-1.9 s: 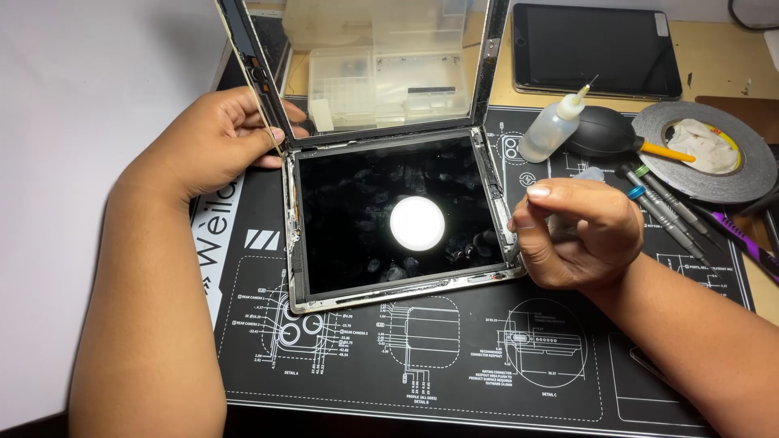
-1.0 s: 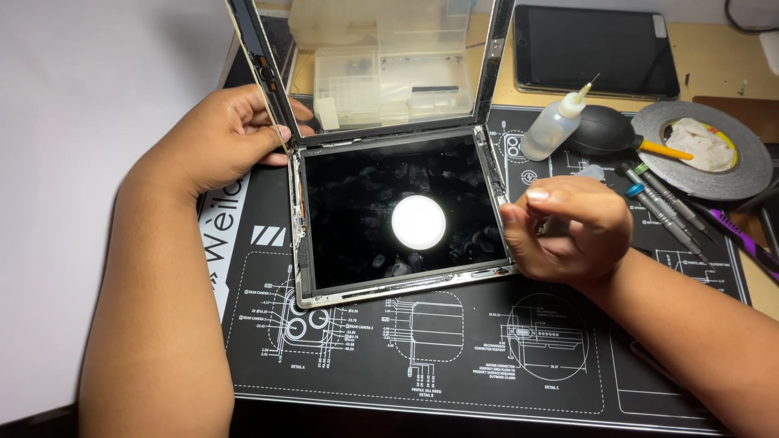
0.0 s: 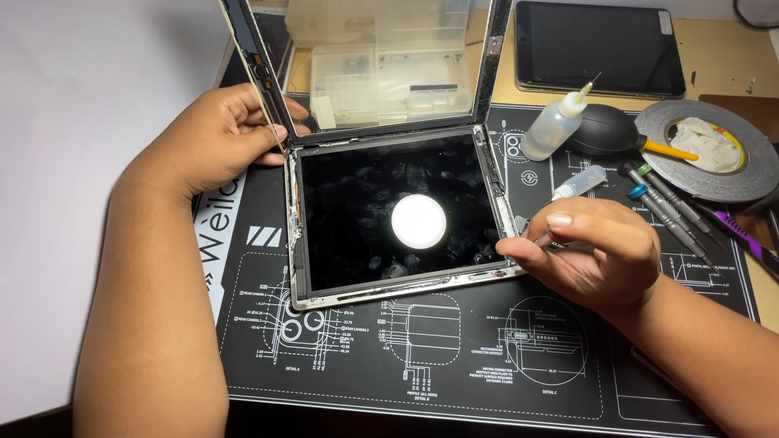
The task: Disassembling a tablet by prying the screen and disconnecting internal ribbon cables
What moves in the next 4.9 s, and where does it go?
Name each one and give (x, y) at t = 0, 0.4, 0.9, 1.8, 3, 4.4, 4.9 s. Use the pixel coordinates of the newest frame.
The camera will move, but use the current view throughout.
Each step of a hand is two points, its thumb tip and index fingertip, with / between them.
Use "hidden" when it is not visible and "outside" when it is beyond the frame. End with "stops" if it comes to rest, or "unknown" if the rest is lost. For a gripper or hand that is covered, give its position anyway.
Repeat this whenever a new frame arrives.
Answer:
silver precision screwdriver with red cap: (544, 240) (545, 233) (536, 235) (538, 235) (528, 252) (542, 234) (539, 238)
right hand: (508, 246)/(557, 223) (528, 235)/(562, 216) (516, 238)/(551, 221) (527, 245)/(552, 225) (511, 275)/(550, 237) (528, 236)/(556, 217) (548, 240)/(561, 216)

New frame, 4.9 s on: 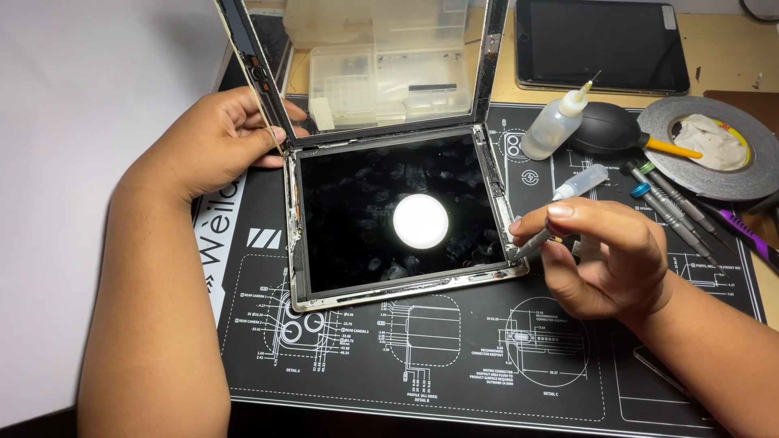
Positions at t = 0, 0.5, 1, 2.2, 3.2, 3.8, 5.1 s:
silver precision screwdriver with red cap: (538, 240) (533, 243) (536, 242) (563, 218) (563, 172) (559, 213) (615, 168)
right hand: (548, 241)/(560, 218) (509, 260)/(549, 224) (546, 245)/(557, 219) (559, 226)/(597, 187) (546, 177)/(546, 174) (538, 204)/(528, 192) (562, 173)/(688, 143)

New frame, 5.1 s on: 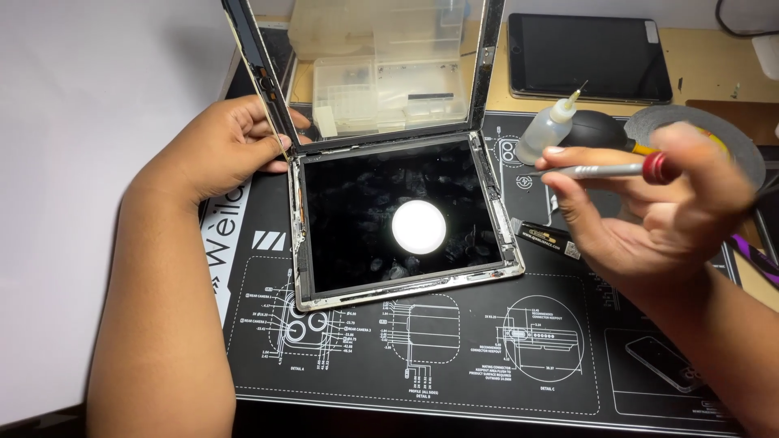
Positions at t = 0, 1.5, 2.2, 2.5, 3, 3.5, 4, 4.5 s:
silver precision screwdriver with red cap: (602, 170) (512, 85) (592, 93) (599, 68) (610, 57) (612, 55) (590, 67) (512, 92)
translucent squeeze bottle with needle tip: (548, 129) hidden (539, 133) (535, 108) (551, 90) (547, 90) (545, 75) (545, 75)
right hand: (554, 177)/(667, 146) (511, 87)/(517, 45) (575, 108)/(577, 120) (575, 73)/(579, 87) (582, 52)/(597, 56) (564, 51)/(594, 51) (565, 64)/(577, 26) (498, 92)/(530, 59)

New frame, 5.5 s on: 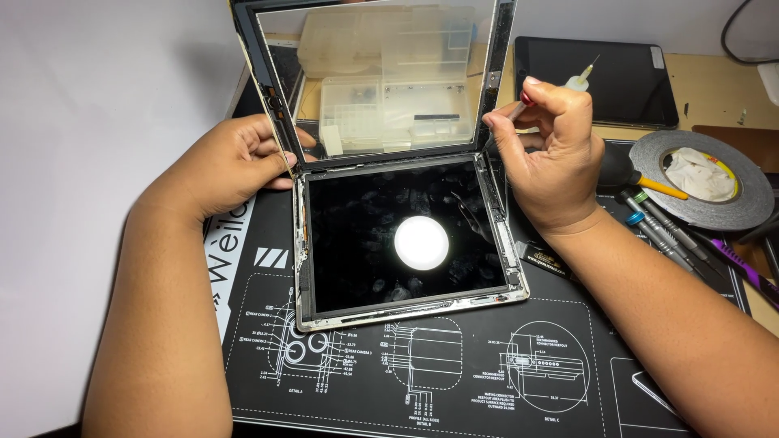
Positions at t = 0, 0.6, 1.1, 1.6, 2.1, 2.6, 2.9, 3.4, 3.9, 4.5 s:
silver precision screwdriver with red cap: (512, 114) (508, 111) (505, 113) (504, 112) (500, 119) (475, 190) (456, 245) (415, 367) (419, 409) outside
tablet front glass panel with black border: (380, 80) (380, 81) (380, 80) (377, 79) (382, 91) (384, 133) (383, 130) (382, 115) (383, 103) (385, 92)
right hand: (492, 116)/(531, 91) (491, 115)/(526, 78) (492, 117)/(520, 80) (486, 118)/(519, 79) (494, 123)/(513, 87) (500, 113)/(519, 119) (497, 123)/(503, 119) (411, 365)/(386, 313) outside (409, 429)/outside

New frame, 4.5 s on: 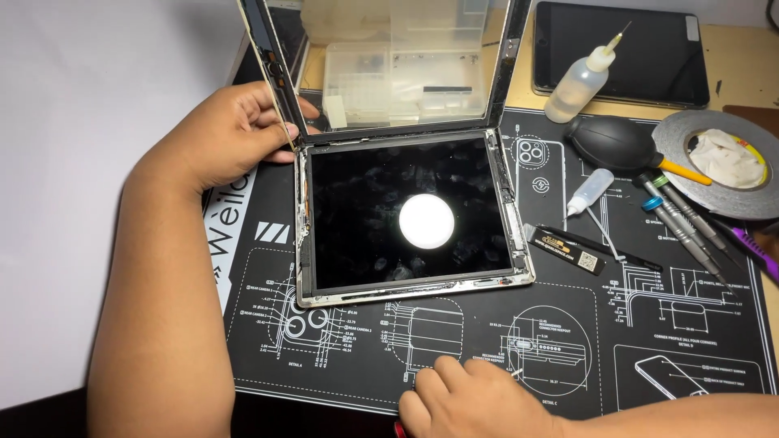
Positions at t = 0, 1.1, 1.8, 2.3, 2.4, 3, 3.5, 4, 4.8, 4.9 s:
silver precision screwdriver with red cap: (420, 416) (444, 374) (446, 373) (457, 380) (457, 377) (525, 258) (549, 87) (532, 91) (524, 86) (525, 83)
right hand: (408, 405)/(443, 421) (367, 405)/(400, 409) (362, 407)/(401, 407) (358, 403)/(394, 399) (361, 403)/(394, 398) (542, 256)/(492, 277) (532, 89)/(585, 40) (516, 99)/(561, 60) (503, 95)/(547, 54) (506, 95)/(547, 50)

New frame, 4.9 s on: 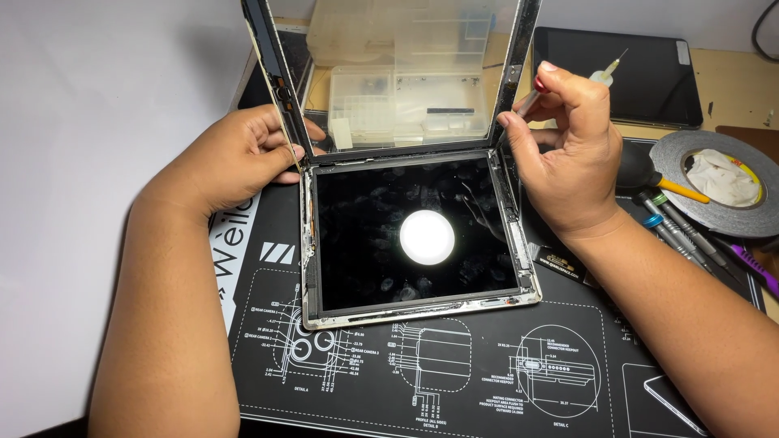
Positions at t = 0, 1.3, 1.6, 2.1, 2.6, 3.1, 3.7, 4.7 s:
silver precision screwdriver with red cap: (526, 106) (516, 111) (520, 113) (517, 114) (520, 113) (523, 112) (524, 110) (542, 109)
right hand: (507, 117)/(547, 75) (517, 109)/(532, 74) (522, 113)/(539, 80) (500, 123)/(537, 77) (520, 113)/(541, 81) (523, 114)/(543, 82) (534, 117)/(548, 73) (542, 113)/(573, 77)

